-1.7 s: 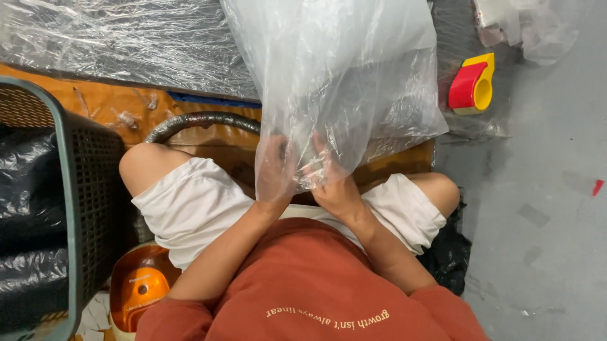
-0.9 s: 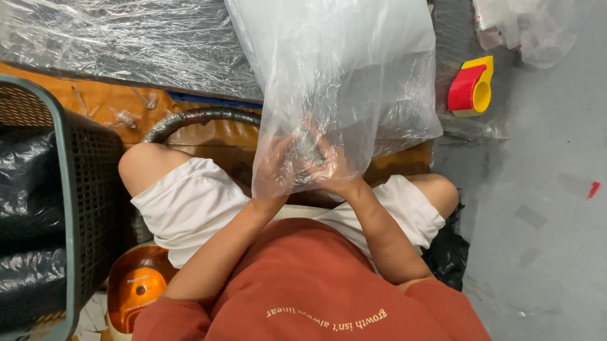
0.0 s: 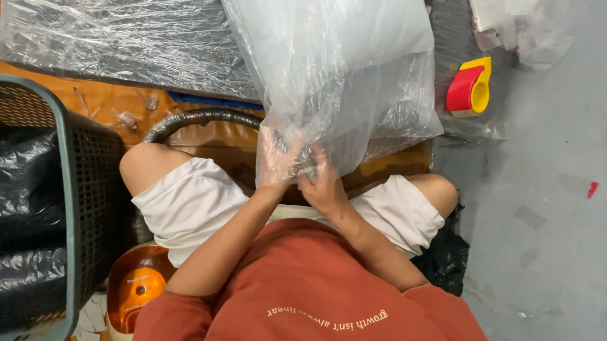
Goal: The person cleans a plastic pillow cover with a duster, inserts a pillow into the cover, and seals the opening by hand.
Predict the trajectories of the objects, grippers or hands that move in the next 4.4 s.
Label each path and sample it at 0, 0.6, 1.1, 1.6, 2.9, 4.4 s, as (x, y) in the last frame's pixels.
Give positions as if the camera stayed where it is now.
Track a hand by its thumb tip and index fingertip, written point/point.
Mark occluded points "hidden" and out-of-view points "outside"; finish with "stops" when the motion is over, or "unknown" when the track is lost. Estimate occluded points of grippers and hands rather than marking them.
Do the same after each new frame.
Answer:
grey plastic vacuum tube: (303, 152) (305, 154) (308, 178) (308, 177) (307, 178) (305, 172)
left hand: (319, 123)/(293, 113) (326, 127)/(296, 115) (319, 137)/(294, 124) (317, 135)/(300, 132) (304, 117)/(297, 115) (327, 120)/(291, 111)
right hand: (296, 173)/(307, 146) (301, 172)/(312, 149) (308, 168)/(319, 140) (309, 157)/(313, 141) (316, 151)/(320, 147) (296, 165)/(317, 153)

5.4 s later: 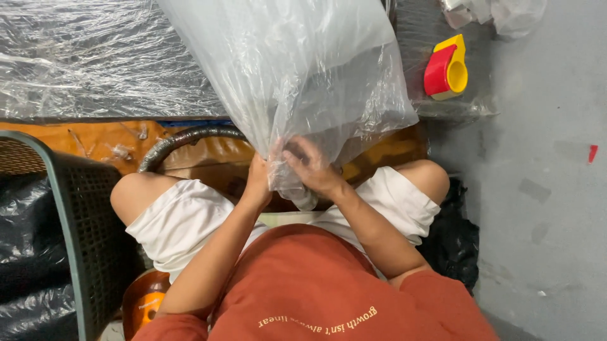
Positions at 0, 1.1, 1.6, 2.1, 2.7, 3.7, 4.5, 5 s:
clear plastic cover with white pillow: (292, 68) (287, 70) (283, 66) (285, 66) (288, 69) (286, 59) stops
grey plastic vacuum tube: (287, 180) (288, 177) (287, 176) (291, 176) (292, 174) (300, 164) stops
left hand: (287, 133)/(279, 133) (288, 139)/(280, 140) (287, 140)/(278, 142) (295, 138)/(282, 139) (295, 147)/(285, 144) (304, 128)/(290, 131) stops
right hand: (278, 149)/(282, 136) (387, 118)/(349, 112) (346, 82)/(329, 87) (325, 84)/(308, 80) (325, 128)/(316, 127) (347, 110)/(370, 94) (358, 82)/(350, 81) (364, 124)/(366, 100)

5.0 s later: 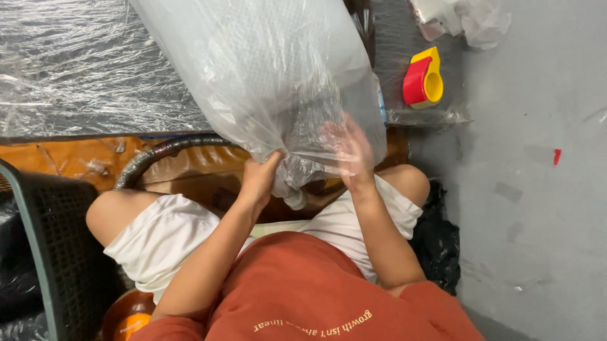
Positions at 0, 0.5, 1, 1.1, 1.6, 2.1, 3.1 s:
clear plastic cover with white pillow: (268, 70) (270, 71) (266, 71) (265, 69) (241, 53) stops
grey plastic vacuum tube: (284, 181) (285, 181) (282, 184) (282, 183) (279, 181) (278, 183) (271, 186)
left hand: (292, 146)/(277, 149) (292, 148)/(276, 148) (286, 148)/(275, 148) (286, 149)/(275, 147) (279, 143)/(272, 140) (286, 141)/(276, 138) (260, 176)/(247, 153)
right hand: (349, 136)/(350, 112) (388, 107)/(413, 98) (313, 128)/(313, 122) (309, 128)/(308, 125) (258, 150)/(266, 134) (250, 150)/(252, 138) (244, 145)/(241, 135)

